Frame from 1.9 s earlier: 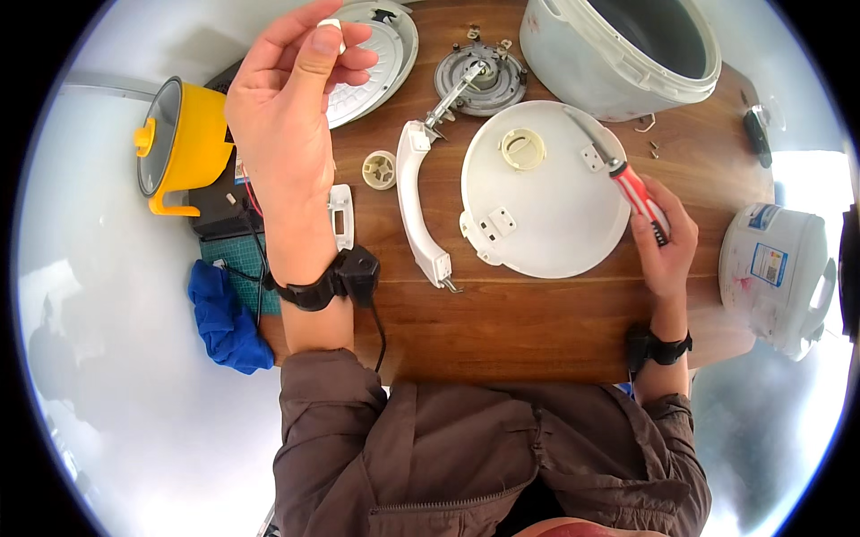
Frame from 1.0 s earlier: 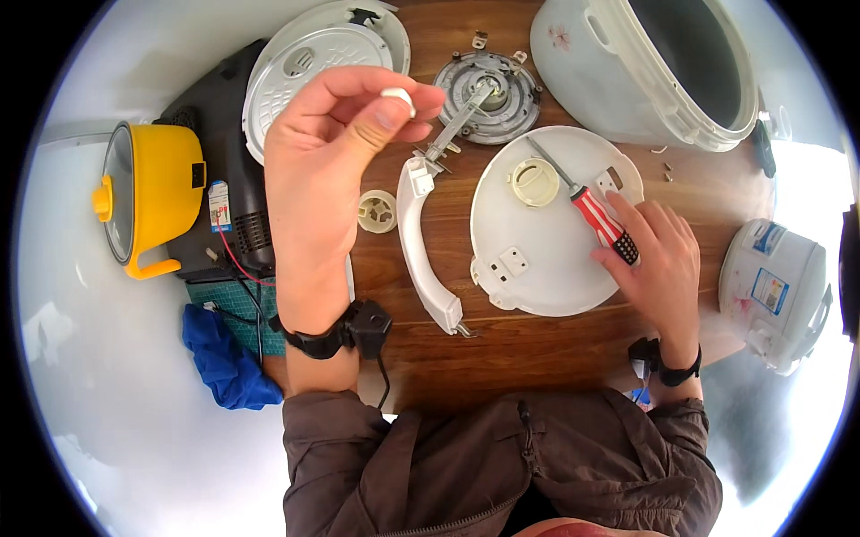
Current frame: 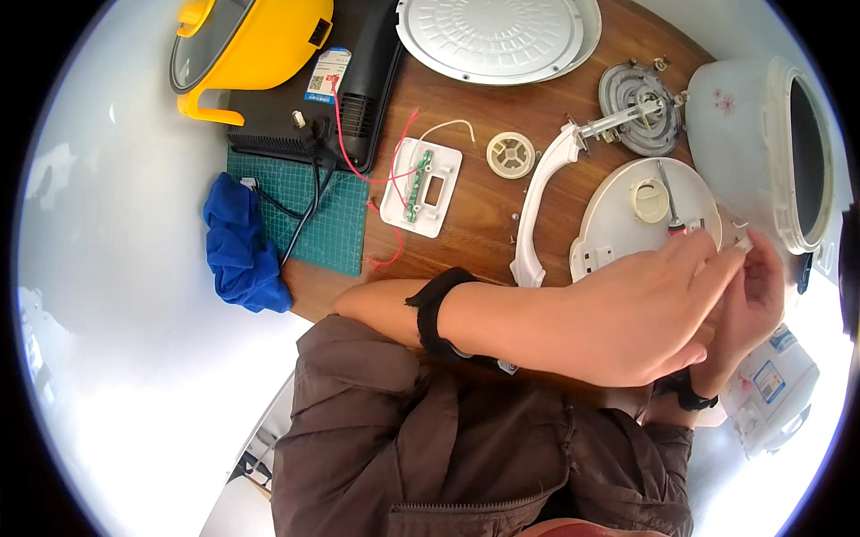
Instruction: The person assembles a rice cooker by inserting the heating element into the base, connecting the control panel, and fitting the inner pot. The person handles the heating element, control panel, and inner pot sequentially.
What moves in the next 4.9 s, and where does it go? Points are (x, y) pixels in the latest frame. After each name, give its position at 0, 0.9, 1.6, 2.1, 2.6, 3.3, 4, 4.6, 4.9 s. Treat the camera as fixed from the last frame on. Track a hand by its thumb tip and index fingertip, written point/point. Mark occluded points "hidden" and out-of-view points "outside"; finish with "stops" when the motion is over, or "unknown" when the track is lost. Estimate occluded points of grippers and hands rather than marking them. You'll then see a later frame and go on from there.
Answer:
small white ceramic block: (742, 244) (723, 250) stops
left hand: (695, 340)/(731, 262) (645, 265)/(662, 219) (570, 155)/(570, 121) (541, 155)/(531, 125) (580, 147)/(568, 116) (590, 131)/(568, 107) (586, 135)/(583, 95) (607, 155)/(593, 111) (608, 169)/(606, 127)
right hand: (724, 256)/(743, 231) (711, 260)/(730, 234) (700, 259)/(720, 236) stops

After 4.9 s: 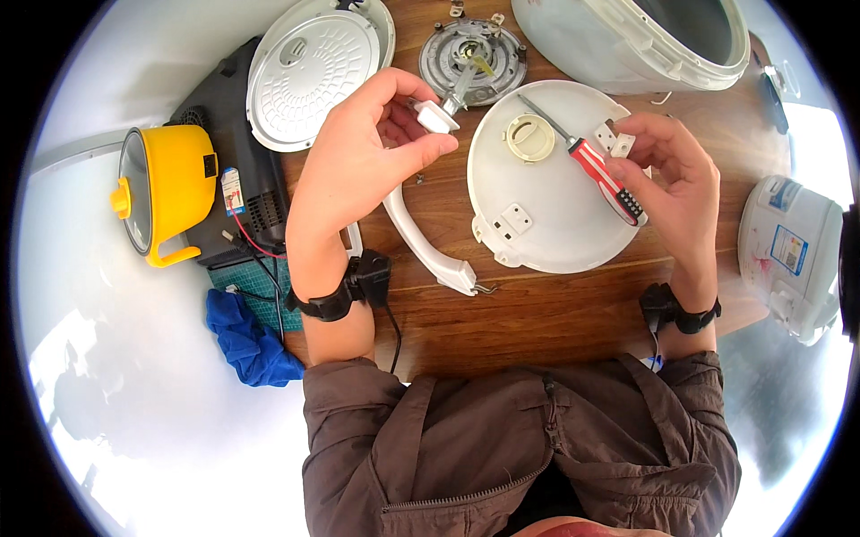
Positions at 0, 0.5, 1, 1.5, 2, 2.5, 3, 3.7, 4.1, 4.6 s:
small white ceramic block: (622, 146) (613, 149) (602, 153) (598, 153) (584, 160) (589, 165) (603, 161) (675, 157) (753, 189) (737, 185)
left hand: (448, 143)/(429, 108) (439, 145)/(436, 118) (434, 135)/(427, 106) (444, 144)/(432, 115) (431, 143)/(436, 98) (443, 129)/(442, 96) (425, 94)/(412, 74) (467, 75)/(427, 74) (453, 74)/(432, 72) (441, 55)/(427, 57)
right hand: (612, 161)/(617, 124) (605, 167)/(609, 126) (595, 170)/(598, 128) (589, 170)/(595, 131) (578, 178)/(581, 142) (583, 183)/(586, 146) (592, 178)/(600, 141) (660, 178)/(674, 135) (742, 211)/(763, 164) (792, 226)/(808, 183)

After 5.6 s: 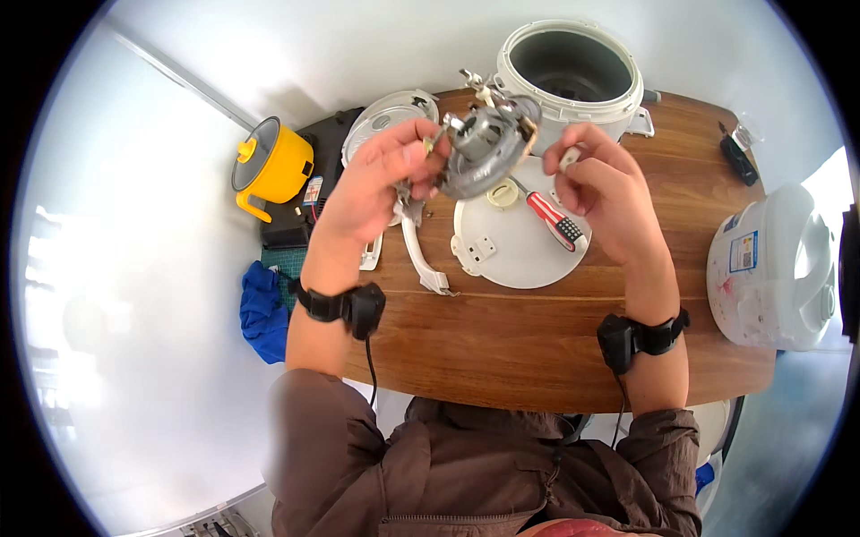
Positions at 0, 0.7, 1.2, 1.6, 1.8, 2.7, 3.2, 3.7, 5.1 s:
round metal heating plate with lever: (489, 148) (511, 219) (491, 189) (515, 158) (515, 152) (497, 166) (474, 228) (455, 253) (455, 250)
left hand: (417, 146)/(443, 145) (414, 208)/(465, 208) (419, 188)/(469, 165) (446, 168)/(469, 123) (465, 175)/(458, 100) (516, 194)/(437, 118) (445, 252)/(401, 158) (425, 251)/(396, 208) (392, 234)/(430, 204)
right hand: (575, 166)/(563, 145) (553, 169)/(543, 174) (550, 142)/(547, 169) (581, 125)/(569, 146) (586, 126)/(572, 145) (568, 162)/(568, 170) (517, 267)/(556, 218) (501, 315)/(529, 262) (492, 326)/(510, 294)

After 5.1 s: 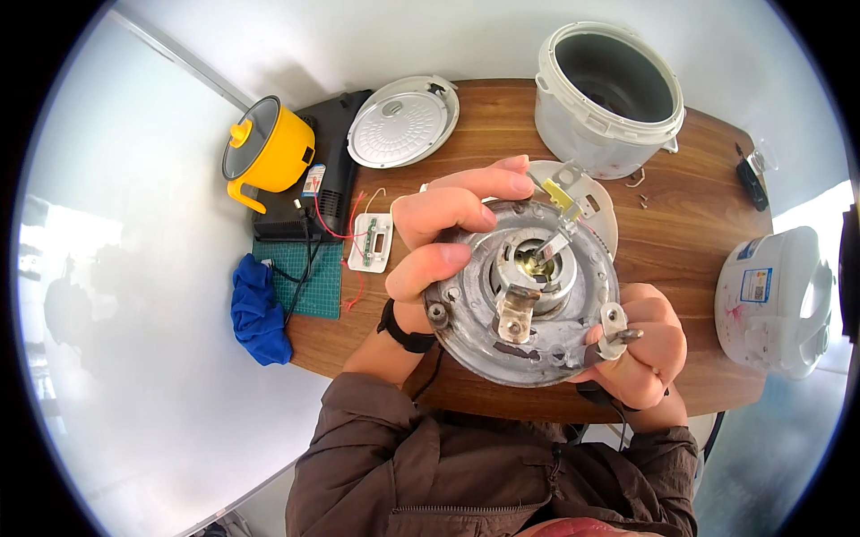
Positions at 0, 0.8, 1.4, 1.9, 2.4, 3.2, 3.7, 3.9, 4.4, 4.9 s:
round metal heating plate with lever: (523, 291) (515, 297) (532, 275) (529, 278) (523, 279) (525, 277) (522, 279) (521, 280) (534, 264) (556, 198)
left hand: (446, 264)/(487, 228) (486, 263)/(462, 239) (502, 227)/(478, 216) (514, 233)/(470, 217) unknown
right hand: (542, 363)/(577, 342) (536, 365)/(559, 358) (553, 334)/(600, 302) (550, 340)/(590, 312) stops

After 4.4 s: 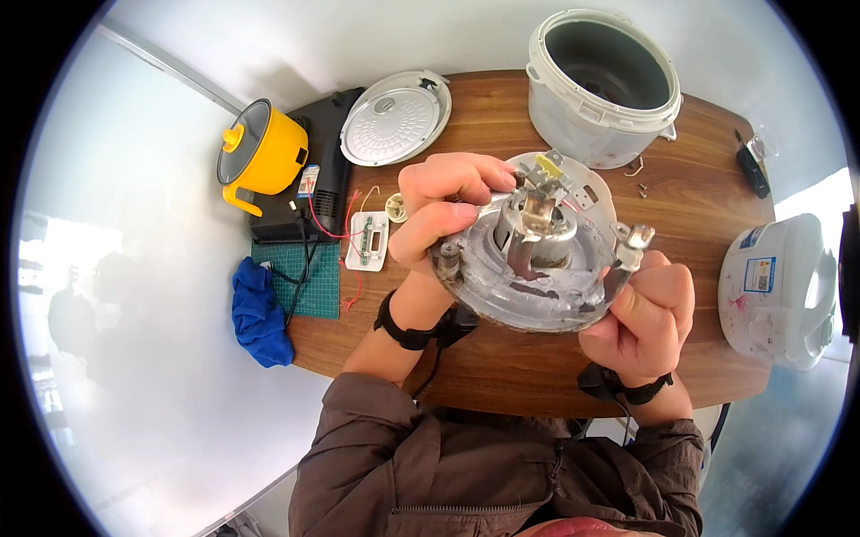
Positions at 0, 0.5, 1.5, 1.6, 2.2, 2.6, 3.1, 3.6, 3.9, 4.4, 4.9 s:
small white ceramic block: hidden hidden (717, 207) (711, 208) (672, 213) (645, 218) (650, 209) (675, 188) (624, 200) (555, 217) (574, 197)
round metal heating plate with lever: (528, 260) (549, 191) (540, 223) (539, 226) (535, 233) (533, 233) (537, 227) (578, 174) (564, 164) (480, 219) (479, 221)
left hand: (515, 223)/(468, 211) (557, 219)/(505, 149) (523, 216)/(481, 219) (520, 219)/(478, 223) (506, 227)/(492, 245) (503, 237)/(504, 262) (510, 234)/(514, 266) (517, 186)/(524, 158) (435, 155)/(513, 155) (415, 190)/(484, 184) (432, 196)/(484, 187)
right hand: (562, 303)/(599, 285) (591, 218)/(619, 205) (702, 206)/(705, 155) (698, 211)/(696, 162) (630, 213)/(614, 184) (601, 229)/(607, 193) (606, 206)/(609, 190) (633, 166)/(646, 171) (615, 168)/(630, 169) (519, 227)/(528, 209) (571, 203)/(555, 172)

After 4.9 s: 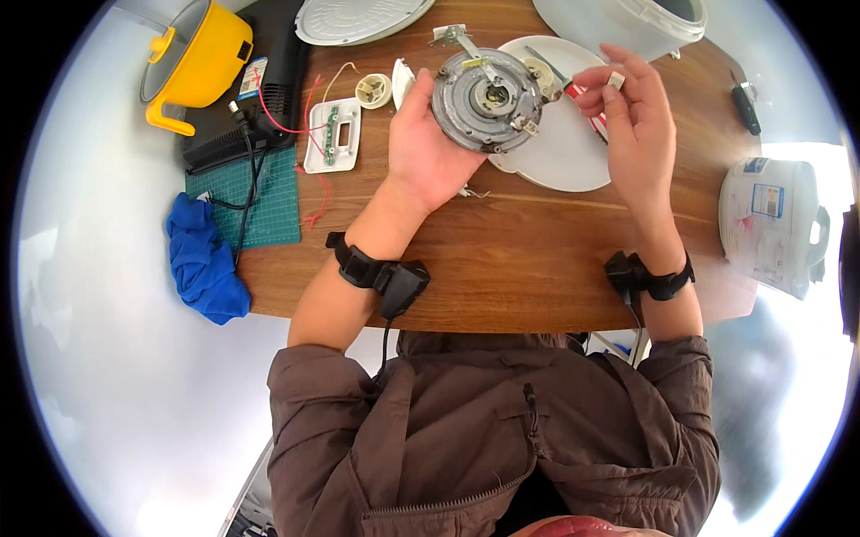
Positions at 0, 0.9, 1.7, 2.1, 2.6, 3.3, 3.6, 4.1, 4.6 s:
small white ceramic block: (615, 82) (519, 89) (507, 104) (542, 66) (532, 70) (525, 74) (520, 79) (519, 81) (531, 69)
right hand: (609, 88)/(595, 52) (530, 100)/(525, 72) (524, 107)/(524, 98) (554, 74)/(554, 55) (545, 76)/(540, 58) (538, 83)/(536, 65) (534, 89)/(532, 68) (534, 90)/(532, 72) (546, 80)/(543, 63)

